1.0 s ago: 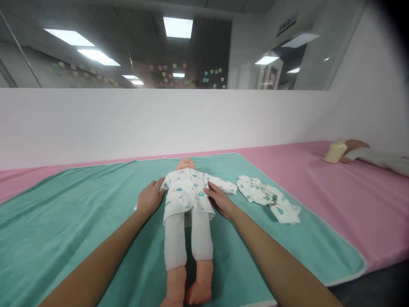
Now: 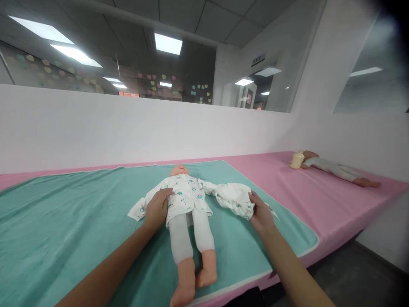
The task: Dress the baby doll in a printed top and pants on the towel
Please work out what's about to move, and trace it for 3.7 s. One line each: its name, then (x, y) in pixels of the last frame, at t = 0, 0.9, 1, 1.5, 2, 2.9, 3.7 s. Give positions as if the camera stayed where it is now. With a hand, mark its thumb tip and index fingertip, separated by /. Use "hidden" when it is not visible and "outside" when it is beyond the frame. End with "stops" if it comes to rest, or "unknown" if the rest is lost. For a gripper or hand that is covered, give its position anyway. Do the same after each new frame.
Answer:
baby doll in printed top: (187, 206) (192, 197) (193, 196) (192, 197) stops
white printed baby pants: (236, 200) (232, 214) (233, 214) (246, 218) stops
left hand: (166, 197)/(174, 194) (203, 254)/(217, 237) (207, 250)/(219, 234) (190, 250)/(182, 240) (194, 252)/(187, 268) (182, 260)/(180, 248) (196, 254)/(184, 246)
right hand: (248, 195)/(247, 192) (233, 190)/(230, 189) (235, 189)/(233, 188) (243, 186)/(243, 182) (205, 255)/(206, 249) (207, 247)/(205, 249) (208, 248)/(209, 245)

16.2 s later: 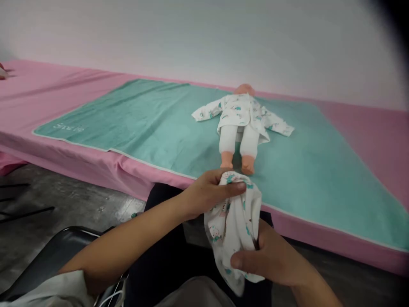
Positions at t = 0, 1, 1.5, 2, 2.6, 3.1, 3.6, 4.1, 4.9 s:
baby doll in printed top: (241, 125) (241, 125) (241, 125) (241, 125) (241, 125) (241, 125) (244, 123) (246, 119) (242, 113)
white printed baby pants: (233, 229) (243, 236) (250, 230) (236, 221) (239, 198) (220, 182) (234, 173) (235, 166) (224, 149)
left hand: (247, 189)/(242, 194) (235, 264)/(243, 249) (237, 259)/(244, 244) (230, 219)/(230, 207) (241, 194)/(244, 186) (250, 157)/(245, 156) (251, 151)/(256, 137) (265, 130)/(253, 131) (225, 99)/(217, 107)
right hand: (234, 266)/(223, 231) (260, 237)/(231, 227) unknown

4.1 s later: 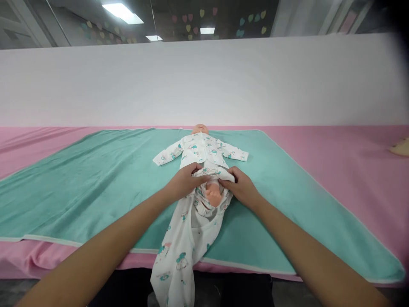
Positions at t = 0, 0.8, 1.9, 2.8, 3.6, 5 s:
baby doll in printed top: (203, 159) (193, 158) stops
white printed baby pants: (193, 222) (177, 203) (187, 213) (186, 195) (186, 193) (192, 183)
left hand: (212, 176)/(205, 176) (168, 152)/(163, 160) (191, 179)/(193, 179) (178, 160)/(188, 167) (181, 162)/(190, 159) (192, 190)/(201, 167)
right hand: (222, 181)/(226, 180) (225, 179)/(229, 179) (200, 164)/(205, 164) (187, 185)/(189, 187) (192, 175)/(184, 172) (199, 158)/(194, 161)

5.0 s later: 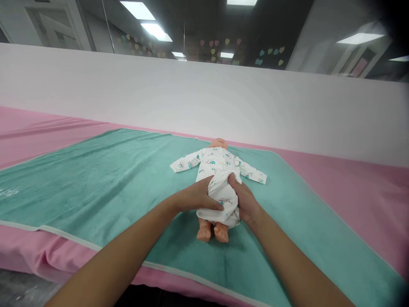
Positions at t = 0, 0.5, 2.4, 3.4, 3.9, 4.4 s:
white printed baby pants: (221, 200) (217, 193) (206, 205) (198, 222) (200, 218) (205, 209)
left hand: (225, 208)/(233, 184) (212, 179)/(214, 170) unknown
right hand: (230, 174)/(220, 176) (208, 203)/(205, 185) (216, 216)/(213, 209) (207, 237)/(209, 219) (205, 217)/(210, 215) (222, 221)/(210, 207)

